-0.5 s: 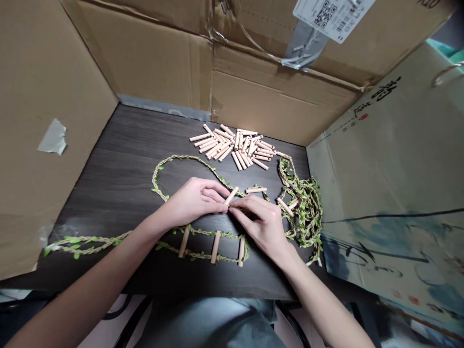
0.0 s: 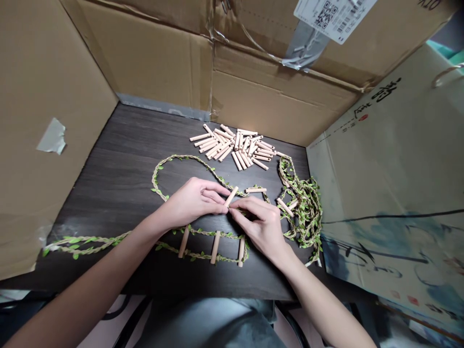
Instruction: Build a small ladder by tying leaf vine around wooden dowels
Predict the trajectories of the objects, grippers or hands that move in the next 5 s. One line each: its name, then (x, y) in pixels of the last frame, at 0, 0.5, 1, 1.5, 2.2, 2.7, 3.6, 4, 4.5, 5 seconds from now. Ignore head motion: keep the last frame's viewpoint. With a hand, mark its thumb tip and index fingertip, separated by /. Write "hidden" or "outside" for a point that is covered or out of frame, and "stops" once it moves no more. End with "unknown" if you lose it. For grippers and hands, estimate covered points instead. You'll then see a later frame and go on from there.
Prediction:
braided vine with green leaves: (223, 183) (223, 180) (223, 182) (221, 181) (221, 183) (234, 189) (237, 190) (238, 190) (227, 181) (230, 187)
left hand: (230, 213)/(232, 198) (232, 211)/(230, 195) (231, 215)/(231, 198) (227, 212)/(228, 204) (224, 208)/(221, 207) (222, 207)/(221, 201) (225, 210)/(223, 203) (224, 209)/(222, 202) (229, 206)/(227, 198) (229, 213)/(223, 204)
right hand: (233, 209)/(227, 212) (233, 209)/(231, 209) (232, 210)/(229, 213) (232, 209)/(229, 211) (228, 210)/(226, 209) (224, 213)/(223, 199) (224, 214)/(225, 200) (223, 215)/(225, 200) (226, 213)/(229, 198) (224, 218)/(226, 206)

